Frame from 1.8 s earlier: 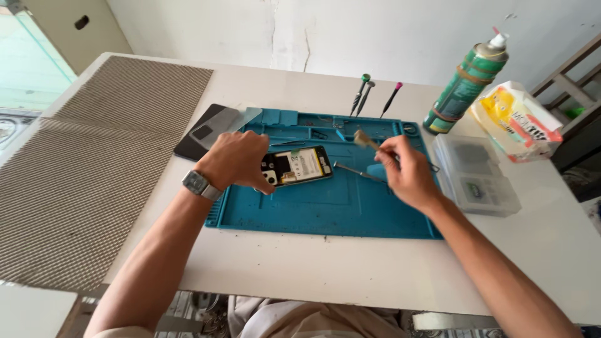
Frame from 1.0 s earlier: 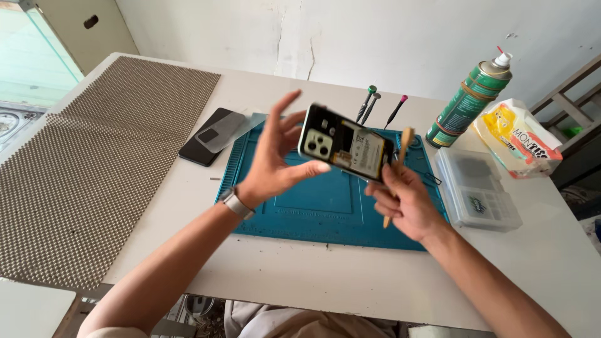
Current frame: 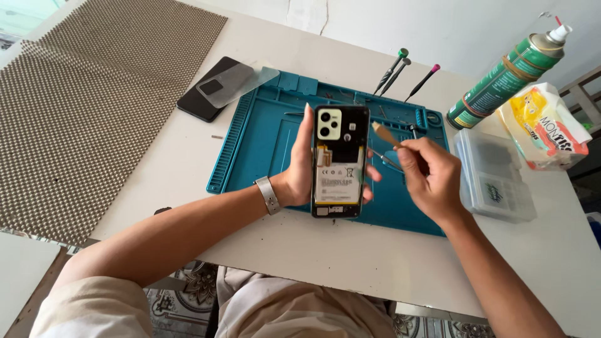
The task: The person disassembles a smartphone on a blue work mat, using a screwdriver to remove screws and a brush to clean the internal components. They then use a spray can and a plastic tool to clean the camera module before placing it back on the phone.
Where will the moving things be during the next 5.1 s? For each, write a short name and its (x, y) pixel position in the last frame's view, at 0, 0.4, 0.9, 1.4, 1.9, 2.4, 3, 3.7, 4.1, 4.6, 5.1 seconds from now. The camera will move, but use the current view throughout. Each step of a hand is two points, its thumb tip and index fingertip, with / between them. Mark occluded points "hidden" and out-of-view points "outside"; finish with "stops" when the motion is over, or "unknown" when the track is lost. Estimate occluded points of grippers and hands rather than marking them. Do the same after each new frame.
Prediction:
opened smartphone with exposed battery: (339, 161) (343, 163) (346, 171) (339, 153) (314, 125) (314, 123) (311, 122) (315, 124) (323, 133) (306, 113) (248, 71)
wooden toothbrush: (402, 150) (398, 148) (402, 150) (390, 167) (385, 172) (366, 184) (375, 173) (366, 177) (348, 190) (365, 184) (366, 190)
square camera lens cover: (329, 124) (338, 126) (342, 136) (328, 116) (292, 90) (286, 89) (288, 89) (292, 91) (307, 104) (294, 84) (230, 43)
left hand: (304, 106)/(371, 154) (315, 108)/(372, 153) (322, 118)/(369, 146) (311, 106)/(360, 137) (264, 82)/(338, 104) (256, 81)/(335, 101) (260, 80)/(337, 104) (263, 82)/(338, 105) (280, 88)/(349, 119) (268, 76)/(325, 89) (206, 40)/(261, 51)
right hand: (400, 147)/(400, 149) (395, 150)/(395, 149) (397, 154)/(394, 156) (388, 168)/(388, 168) (380, 175)/(382, 178) (360, 189)/(362, 187) (366, 179)/(369, 175) (359, 184)/(362, 180) (342, 198)/(352, 192) (358, 188)/(368, 183) (358, 194)/(366, 197)

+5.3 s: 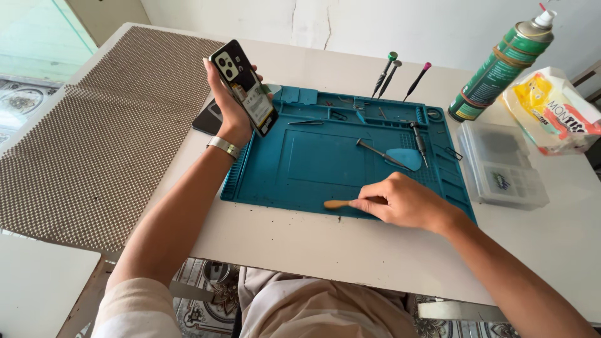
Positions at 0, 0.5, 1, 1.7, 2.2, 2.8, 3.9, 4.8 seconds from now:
opened smartphone with exposed battery: (244, 89) (248, 90) (255, 98) (254, 100) (252, 102) (246, 110) (251, 111) (274, 110)
wooden toothbrush: (362, 203) (364, 199) (350, 200) (332, 199) (315, 202) (257, 190) (310, 186) (355, 153)
square camera lens cover: (226, 66) (232, 66) (240, 74) (238, 76) (234, 78) (226, 87) (234, 87) (259, 81)
left hand: (206, 66)/(254, 70) (212, 64)/(261, 73) (220, 71)/(267, 82) (218, 74)/(266, 85) (213, 76)/(263, 86) (203, 84)/(257, 93) (212, 82)/(263, 97) (236, 73)/(291, 95)
right hand: (357, 204)/(362, 205) (360, 216)/(376, 208) (348, 210)/(350, 200) (340, 206)/(318, 197) (333, 201)/(298, 203) (272, 187)/(245, 194) (325, 184)/(304, 191) (362, 163)/(356, 146)

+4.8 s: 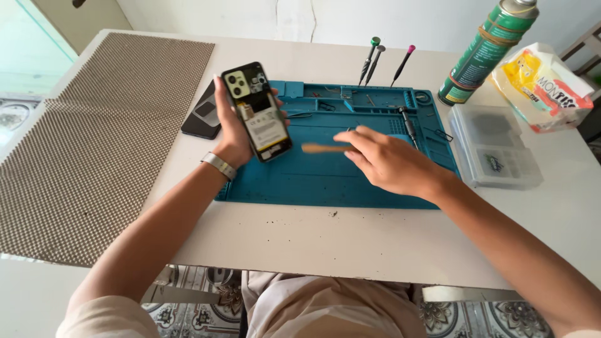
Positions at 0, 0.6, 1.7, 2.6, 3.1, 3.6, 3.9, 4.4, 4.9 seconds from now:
opened smartphone with exposed battery: (256, 113) (299, 133) (307, 133) (305, 135) (311, 135) (319, 151) (319, 150) (319, 151) (333, 152)
wooden toothbrush: (341, 148) (321, 162) (348, 135) (393, 125) stops
silver precision screwdriver: (366, 140) (366, 140) (366, 140) (366, 140) (366, 143) (366, 146) (363, 146) (363, 142) (368, 162)
square camera lens cover: (238, 84) (289, 104) (297, 106) (295, 102) (303, 105) (314, 115) (316, 115) (312, 140) (336, 141)
left hand: (213, 79)/(272, 95) (266, 92)/(322, 118) (277, 92)/(335, 122) (275, 91)/(323, 110) (287, 93)/(334, 109) (297, 99)/(340, 125) (297, 100)/(340, 125) (300, 102)/(340, 125) (323, 121)/(349, 134)
right hand: (348, 157)/(341, 142) (334, 168)/(311, 158) (359, 147)/(334, 127) (389, 133)/(378, 123) (369, 132)/(374, 128) (355, 148)/(360, 147) (353, 150)/(357, 146) (356, 144)/(356, 143) (344, 158)/(346, 128)

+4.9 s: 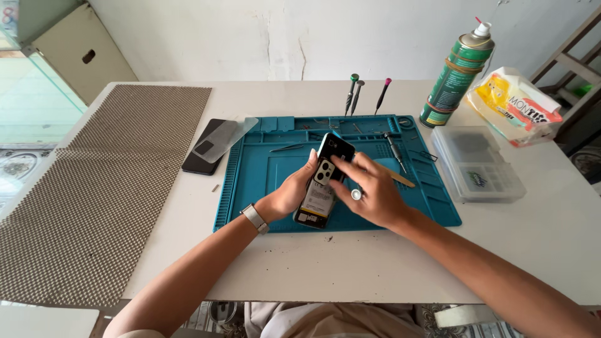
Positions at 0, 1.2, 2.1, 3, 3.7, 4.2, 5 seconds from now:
opened smartphone with exposed battery: (323, 182) (308, 191) (302, 179) stops
silver precision screwdriver: (354, 191) (361, 173) (411, 194) stops
square camera lens cover: (325, 172) (351, 183) (352, 181) (353, 164) (334, 165) (331, 167) (330, 171)
left hand: (312, 154)/(338, 164) (322, 207)/(299, 157) (298, 200)/(320, 156) (341, 192)/(337, 165) (327, 174)/(333, 163) (329, 180)/(329, 149) (334, 187)/(328, 161)
right hand: (333, 188)/(334, 160) (353, 169)/(349, 158) (352, 192)/(356, 177) (351, 165)/(354, 161) (346, 173)/(335, 167) (345, 174)/(337, 173) (338, 182)/(337, 182)

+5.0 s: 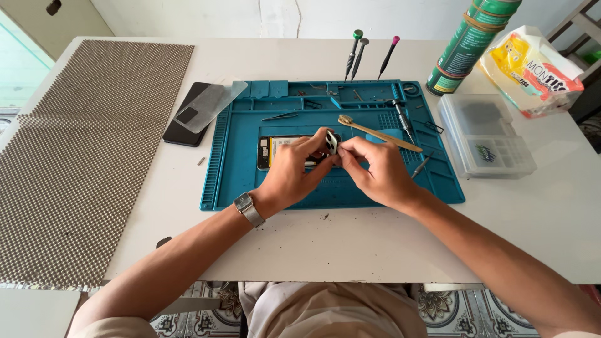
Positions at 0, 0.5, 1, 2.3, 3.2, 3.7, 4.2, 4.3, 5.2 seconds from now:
square camera lens cover: (332, 143) (336, 146) (335, 144) (312, 127) (300, 113) (301, 116) (302, 117) (303, 117) (317, 134)
green spray can: (472, 43) (472, 43) (472, 43) (429, 103) (367, 178) (363, 177) (362, 178) (362, 178) (487, 33)
left hand: (335, 161)/(330, 131) (337, 166)/(338, 134) (338, 162)/(337, 121) (322, 144)/(307, 112) (313, 132)/(291, 91) (315, 136)/(292, 94) (316, 137)/(292, 95) (315, 137)/(292, 95) (326, 154)/(315, 114)
right hand: (340, 155)/(339, 154) (342, 150)/(347, 157) (352, 137)/(354, 151) (428, 101)/(490, 45) (351, 183)/(354, 133) (340, 185)/(350, 131) (339, 185)/(348, 131) (338, 186)/(348, 133) (497, 13)/outside

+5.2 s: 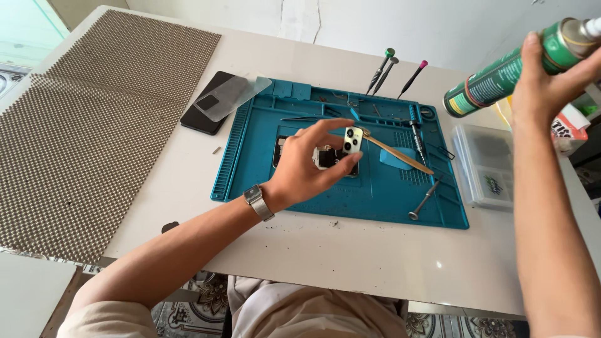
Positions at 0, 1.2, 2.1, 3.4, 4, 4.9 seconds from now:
wooden toothbrush: (396, 153) (396, 153) (396, 153) (396, 153) (451, 145) (475, 144)
square camera lens cover: (352, 140) (356, 145) (365, 157) (359, 145) stops
green spray can: (516, 71) (505, 75) stops
light blue plastic pry tool: (398, 158) (398, 158) (398, 158) (398, 158) (398, 158) (411, 146)
left hand: (356, 160)/(352, 120) (355, 166)/(356, 128) (363, 177)/(367, 141) (360, 164)/(359, 128) (361, 161)/(363, 128) (362, 165)/(364, 132)
right hand: (530, 54)/(595, 26) (455, 101)/(454, 95) (372, 169)/(373, 163) (431, 130)/(436, 133) (401, 162)/(405, 148) (410, 153)/(407, 128)

